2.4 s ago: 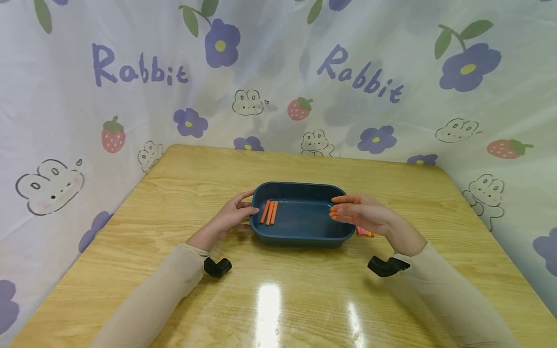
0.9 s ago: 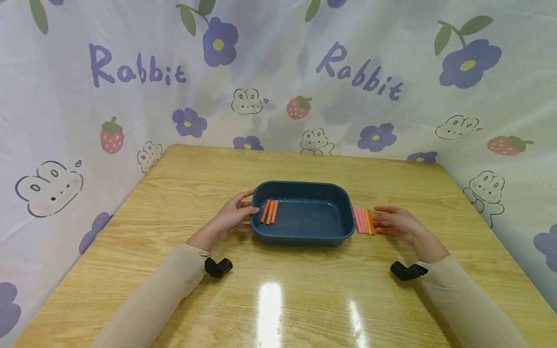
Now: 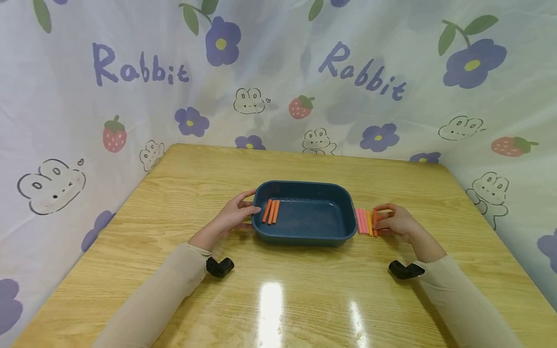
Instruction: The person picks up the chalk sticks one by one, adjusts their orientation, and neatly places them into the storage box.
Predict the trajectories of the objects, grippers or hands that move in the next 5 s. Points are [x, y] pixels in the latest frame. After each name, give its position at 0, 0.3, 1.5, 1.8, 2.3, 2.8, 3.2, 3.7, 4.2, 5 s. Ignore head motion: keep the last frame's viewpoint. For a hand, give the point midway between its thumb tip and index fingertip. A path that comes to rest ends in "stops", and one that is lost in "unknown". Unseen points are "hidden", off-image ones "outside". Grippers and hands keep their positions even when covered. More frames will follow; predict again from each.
orange chalk stick: [374, 223] [372, 219] [352, 198] [345, 196] [332, 196] [317, 192] [306, 189] [292, 188] [286, 192] [284, 209]
right hand: [366, 217] [367, 212] [347, 192] [339, 191] [326, 190] [311, 186] [298, 186] [283, 185] [273, 191] [273, 209]

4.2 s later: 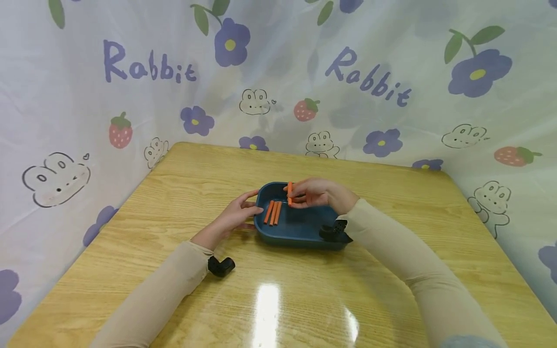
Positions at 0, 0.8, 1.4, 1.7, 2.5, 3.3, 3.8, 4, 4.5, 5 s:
orange chalk stick: [290, 193] [287, 210] [283, 212] stops
right hand: [277, 192] [276, 211] [277, 205] [281, 196] [307, 197] [347, 203] [363, 208] [366, 212] [362, 222] [362, 222]

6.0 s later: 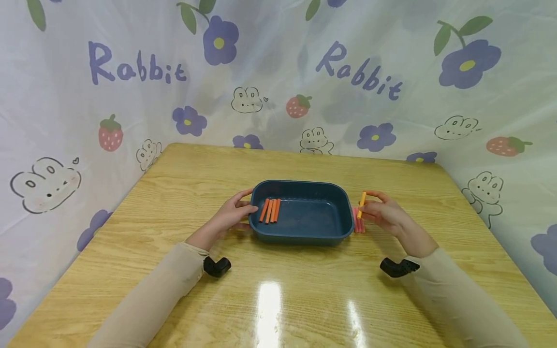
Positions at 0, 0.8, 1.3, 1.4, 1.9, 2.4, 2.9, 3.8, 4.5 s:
yellow chalk stick: [362, 204] [344, 192] [328, 188] [326, 187] [310, 182] [294, 186] [286, 195] [285, 208] [281, 211]
right hand: [355, 199] [338, 186] [322, 183] [320, 181] [302, 177] [286, 184] [275, 193] [274, 210] [278, 195]

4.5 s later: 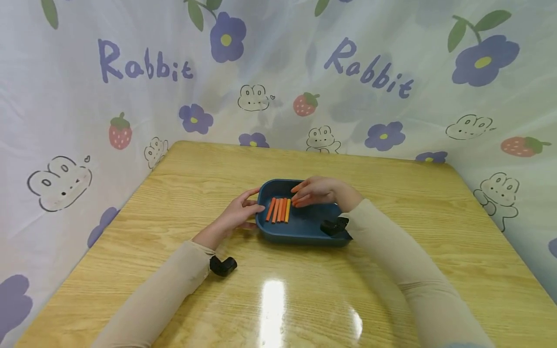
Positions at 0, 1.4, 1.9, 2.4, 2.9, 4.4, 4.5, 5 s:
pink chalk stick: [370, 223] [370, 223] [370, 223] [370, 223] [370, 223] [372, 214] [372, 211] [369, 199]
right hand: [285, 194] [329, 194] [351, 194] [364, 198] [365, 209] [364, 209] [364, 206] [361, 194]

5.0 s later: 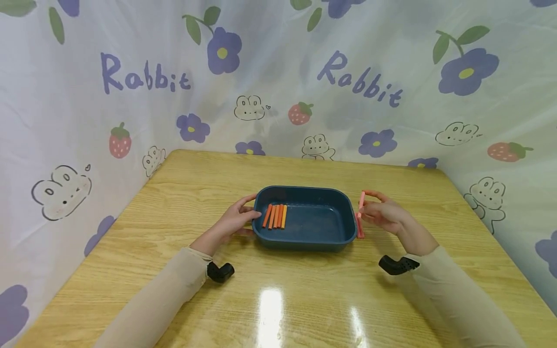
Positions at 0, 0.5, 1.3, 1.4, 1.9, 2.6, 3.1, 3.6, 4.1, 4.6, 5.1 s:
pink chalk stick: [361, 204] [349, 195] [319, 190] [316, 191] [302, 192] [292, 201] [290, 210] [287, 215] stops
right hand: [354, 200] [343, 190] [312, 184] [308, 185] [292, 189] [281, 201] [280, 212] [279, 215] [282, 208] [290, 198] [306, 199]

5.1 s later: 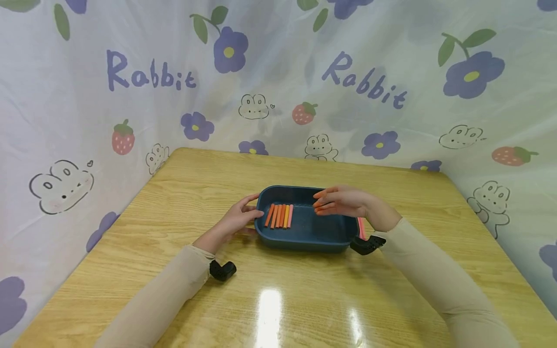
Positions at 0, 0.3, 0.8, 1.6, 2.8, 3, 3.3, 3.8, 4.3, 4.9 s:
pink chalk stick: [363, 228] [363, 228] [363, 228] [363, 228] [365, 226] [365, 224] [365, 219] [366, 208] [356, 202] [335, 194]
right hand: [309, 198] [323, 201] [345, 209] [360, 216] [355, 223] [356, 221] [358, 214] [359, 203] [350, 195] [329, 189]

